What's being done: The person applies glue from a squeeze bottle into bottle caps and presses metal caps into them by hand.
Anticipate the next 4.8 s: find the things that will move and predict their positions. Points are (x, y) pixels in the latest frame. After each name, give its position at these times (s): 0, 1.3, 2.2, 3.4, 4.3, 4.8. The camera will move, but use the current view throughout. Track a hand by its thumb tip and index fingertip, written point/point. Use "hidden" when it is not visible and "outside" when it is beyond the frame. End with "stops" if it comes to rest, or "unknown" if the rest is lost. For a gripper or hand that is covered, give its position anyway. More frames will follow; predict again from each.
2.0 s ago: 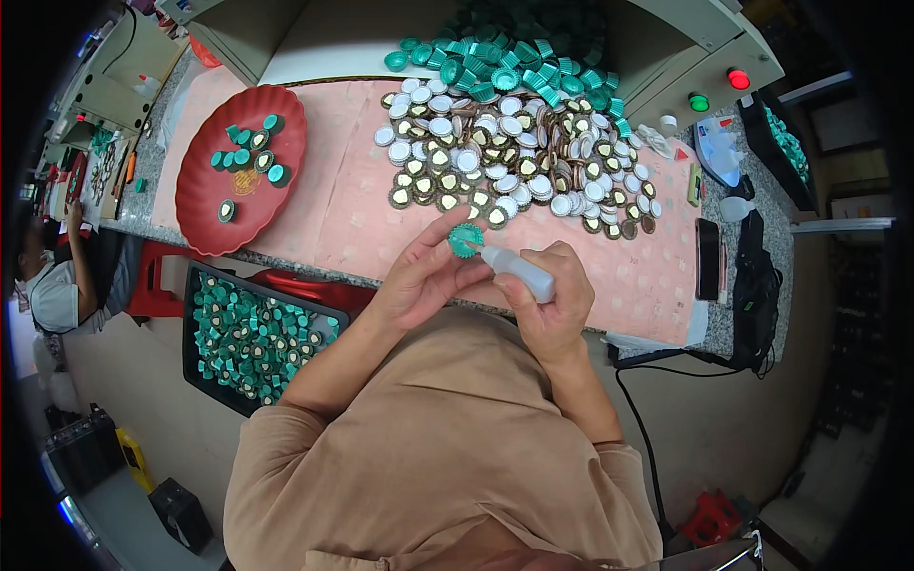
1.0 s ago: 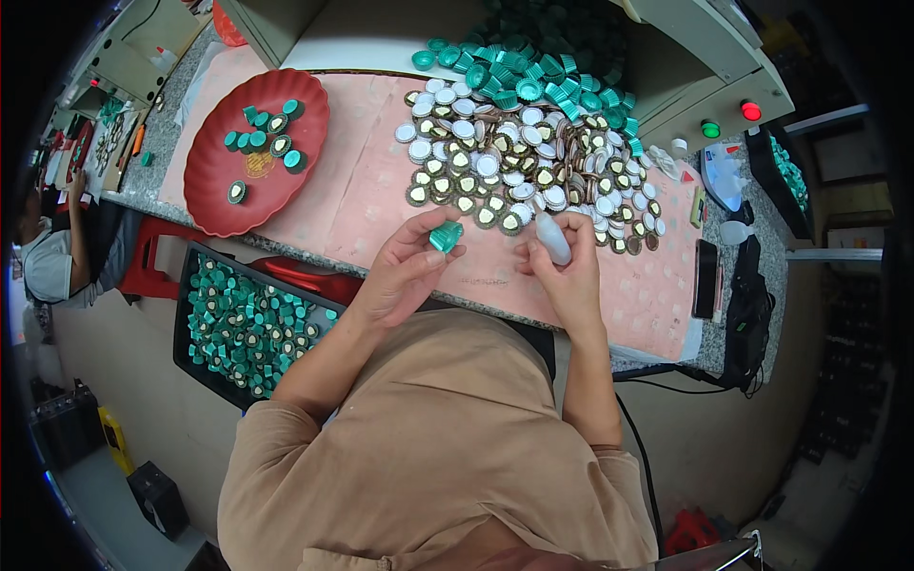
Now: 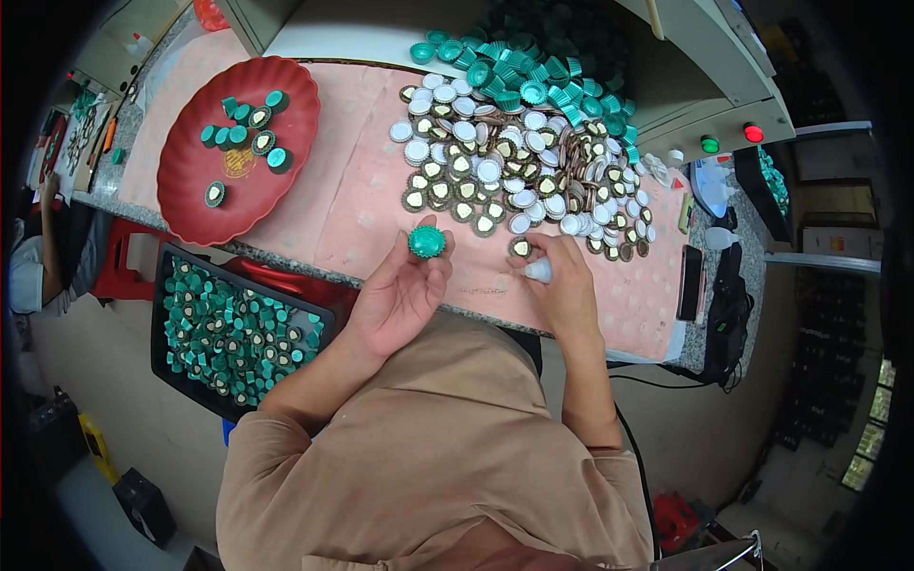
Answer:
translucent glue squeeze bottle: (538, 270) (557, 308) (551, 313) (543, 304) (559, 291) (579, 279)
green ribbed bottle cap: (426, 243) (484, 280) (493, 291) (496, 281) (225, 167) (225, 167)
green ribbed bottle cap: (421, 51) (421, 51) (421, 51) (421, 51) (417, 49) (508, 219)
round metal cap with gold emblem: (520, 247) (516, 287) (507, 289) (495, 292) hidden hidden
left hand: (394, 231)/(430, 215) (472, 290)/(482, 258) (483, 305)/(494, 272) (481, 290)/(489, 267) (409, 70)/(409, 43) (499, 241)/(505, 174)
right hand: (523, 265)/(531, 235) (516, 303)/(525, 273) (506, 307)/(515, 275) (502, 296)/(503, 273) (535, 284)/(555, 265) (540, 287)/(557, 251)

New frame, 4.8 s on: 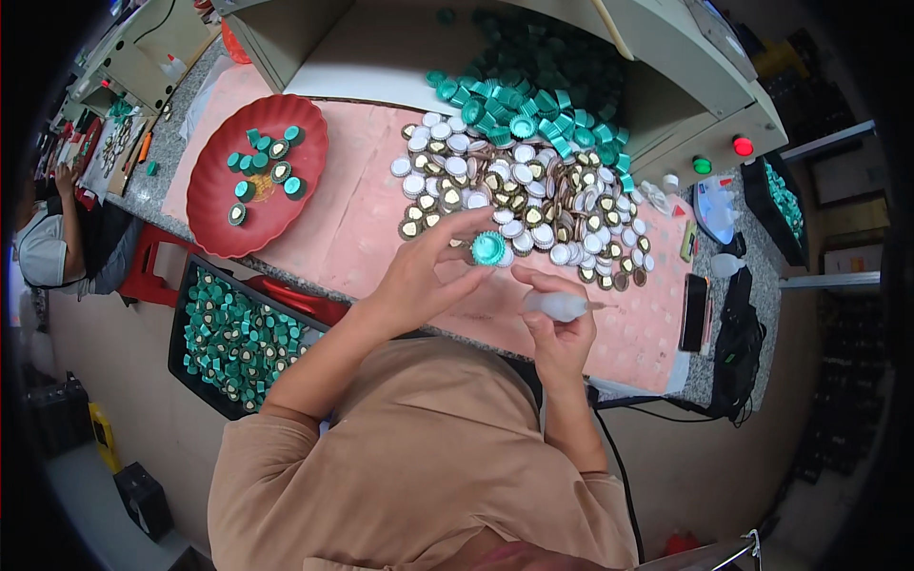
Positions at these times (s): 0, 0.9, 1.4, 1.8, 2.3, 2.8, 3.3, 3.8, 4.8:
translucent glue squeeze bottle: (557, 305) (556, 334) (520, 332) (522, 332) (520, 337) (517, 337) (528, 330) (518, 276) (540, 310)
green ribbed bottle cap: (488, 248) (458, 302) (460, 302) (462, 301) (461, 301) (461, 303) (456, 300) (415, 284) (456, 297)
left hand: (481, 270)/(485, 207) (432, 287)/(466, 272) (433, 282)/(466, 274) (434, 286)/(466, 274) (434, 289)/(467, 272) (435, 288)/(469, 273) (430, 283)/(460, 269) (392, 266)/(424, 261) (433, 292)/(456, 273)
right hand: (518, 313)/(536, 279) (561, 348)/(564, 320) (492, 340)/(525, 317) (490, 339)/(526, 316) (490, 345)/(522, 322) (491, 343)/(518, 323) (506, 332)/(533, 317) (514, 279)/(519, 256) (518, 309)/(523, 284)

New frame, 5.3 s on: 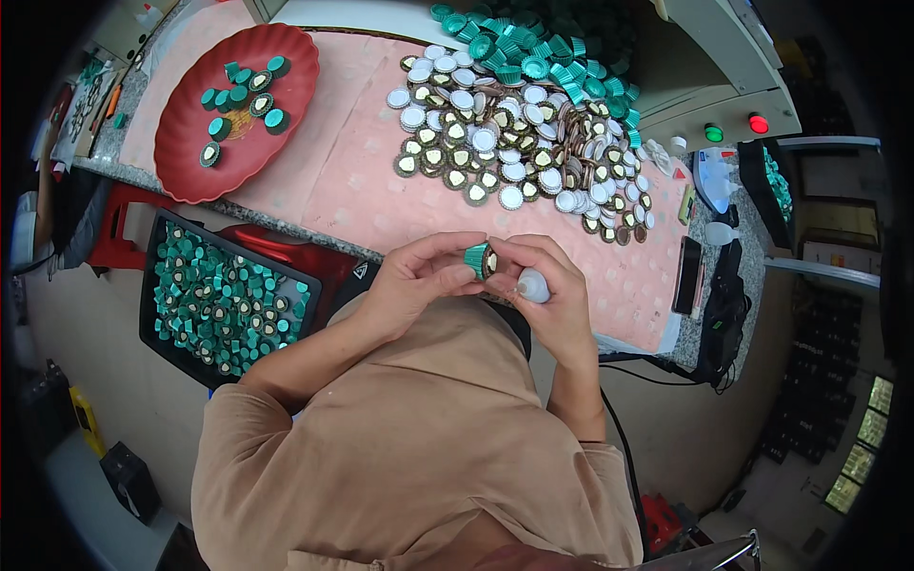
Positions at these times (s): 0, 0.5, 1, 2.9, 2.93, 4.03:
translucent glue squeeze bottle: (533, 285) (535, 288) (542, 286) (525, 257) (524, 258) (566, 268)
green ribbed bottle cap: (477, 258) (478, 262) (483, 264) (473, 245) (471, 244) (247, 154)
round metal cap with gold emblem: (490, 261) (491, 264) (495, 263) (476, 251) (474, 250) hidden
left hand: (466, 268)/(479, 236) (465, 270)/(479, 240) (468, 271)/(482, 240) (467, 262)/(480, 227) (467, 261)/(480, 226) (498, 69)/(484, 60)
right hand: (500, 284)/(498, 243) (502, 284)/(502, 245) (502, 285)/(506, 250) (487, 256)/(487, 237) (488, 255)/(487, 238) (539, 265)/(561, 248)

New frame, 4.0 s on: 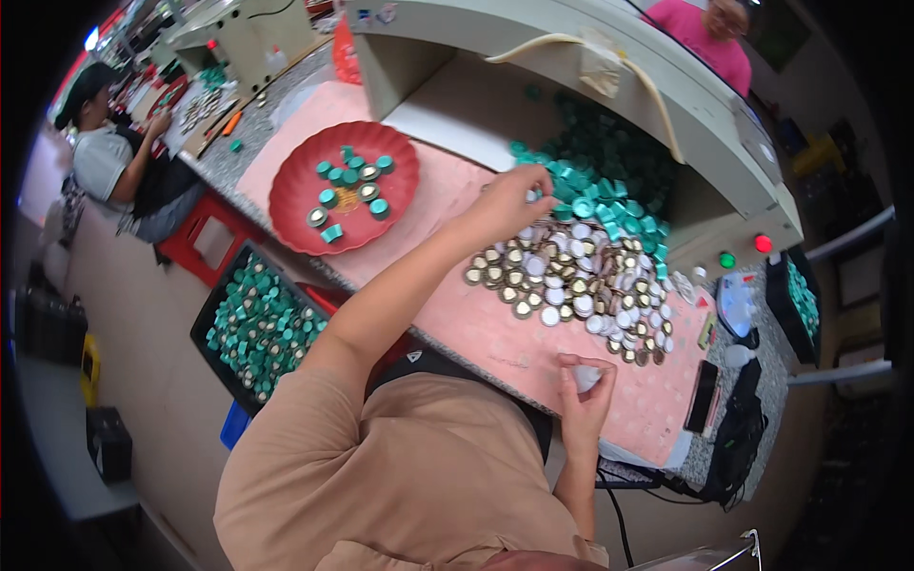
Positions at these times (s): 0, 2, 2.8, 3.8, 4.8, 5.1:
translucent glue squeeze bottle: (586, 377) (551, 376) (545, 373) (583, 355) (574, 372) (572, 386)
green ribbed bottle cap: (534, 193) (505, 338) (505, 338) (492, 330) (497, 338) (505, 353)
round metal cap with gold emblem: (550, 315) (550, 315) (550, 315) (550, 315) (557, 352) (537, 361)
left hand: (553, 208)/(544, 199) (484, 325)/(510, 322) (483, 324)/(510, 319) (469, 321)/(491, 310) (474, 330)/(502, 321) (492, 359)/(510, 339)
right hand: (564, 372)/(584, 360) (518, 378)/(559, 362) (518, 374)/(549, 362) (562, 343)/(579, 335) (560, 366)/(568, 345) (540, 377)/(547, 349)

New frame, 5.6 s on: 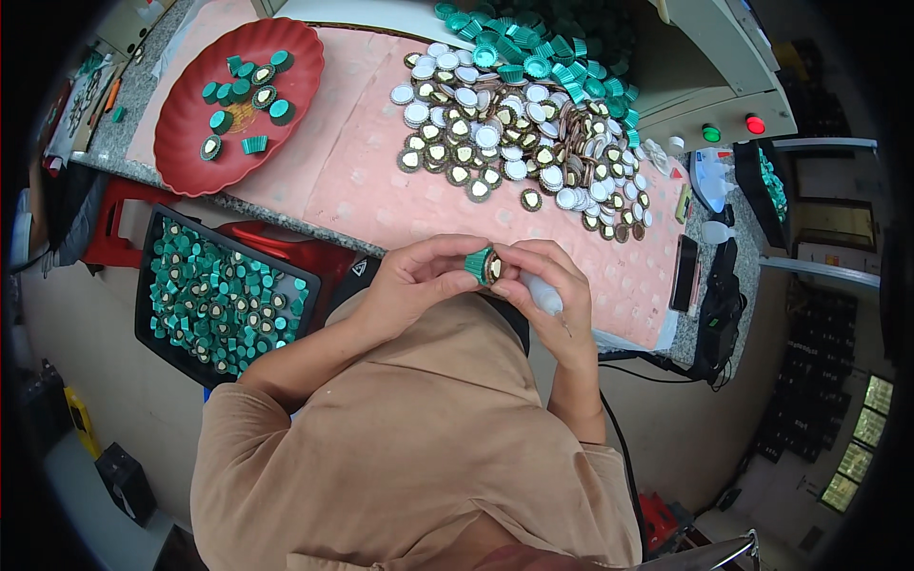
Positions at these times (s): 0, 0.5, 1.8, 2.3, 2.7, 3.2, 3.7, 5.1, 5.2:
translucent glue squeeze bottle: (543, 293) (542, 299) (545, 270) (555, 274) (573, 252) (592, 269) (595, 274) (531, 275) (531, 277)
green ribbed bottle cap: (480, 264) (480, 268) (321, 144) (289, 76) stops
green ribbed bottle cap: hidden hidden hidden (479, 50) (512, 133) (479, 215) (472, 226) (453, 244) (453, 243)
right hand: (498, 285)/(502, 248) (497, 289)/(502, 249) (504, 255)/(502, 231) (528, 268)/(550, 250) (541, 246)/(570, 224) (556, 275)/(581, 250) (615, 299)/(593, 257) (491, 288)/(537, 254) (490, 289)/(539, 256)

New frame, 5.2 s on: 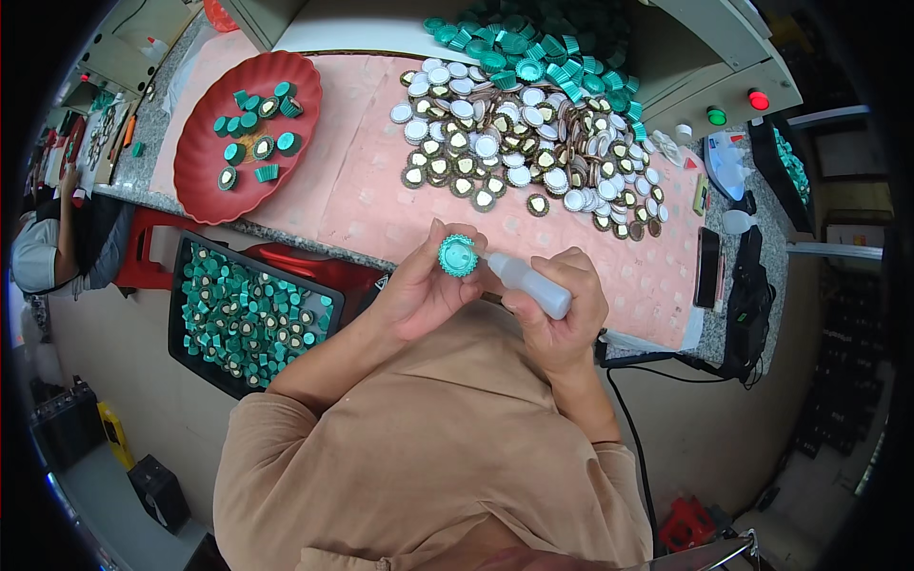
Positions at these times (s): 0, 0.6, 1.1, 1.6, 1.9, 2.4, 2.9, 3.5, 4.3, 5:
translucent glue squeeze bottle: (530, 284) (523, 285) (526, 288) (541, 275) (540, 230) (510, 246) (508, 250) (539, 261) (534, 277) (528, 282)
green ribbed bottle cap: (457, 256) (461, 252) (460, 250) (455, 246) (414, 227) (408, 223) (418, 238) (449, 241) (470, 256) (469, 260)
round metal cap with gold emblem: hidden hidden hidden hidden hidden (487, 224) (488, 227) (485, 246) (484, 255) (480, 260)
left hand: (427, 220)/(471, 231) (435, 223)/(469, 220) (431, 223)/(461, 218) (425, 216)/(459, 221) (381, 211)/(419, 200) (378, 224)/(411, 194) (388, 236)/(424, 208) (425, 244)/(447, 217) (453, 263)/(470, 229) (456, 266)/(473, 232)
right hand: (490, 299)/(536, 262) (486, 297)/(528, 262) (490, 297)/(523, 274) (516, 276)/(547, 255) (519, 230)/(539, 208) (500, 250)/(492, 222) (513, 248)/(498, 227) (493, 262)/(490, 234) (487, 270)/(491, 240) (483, 279)/(485, 248)

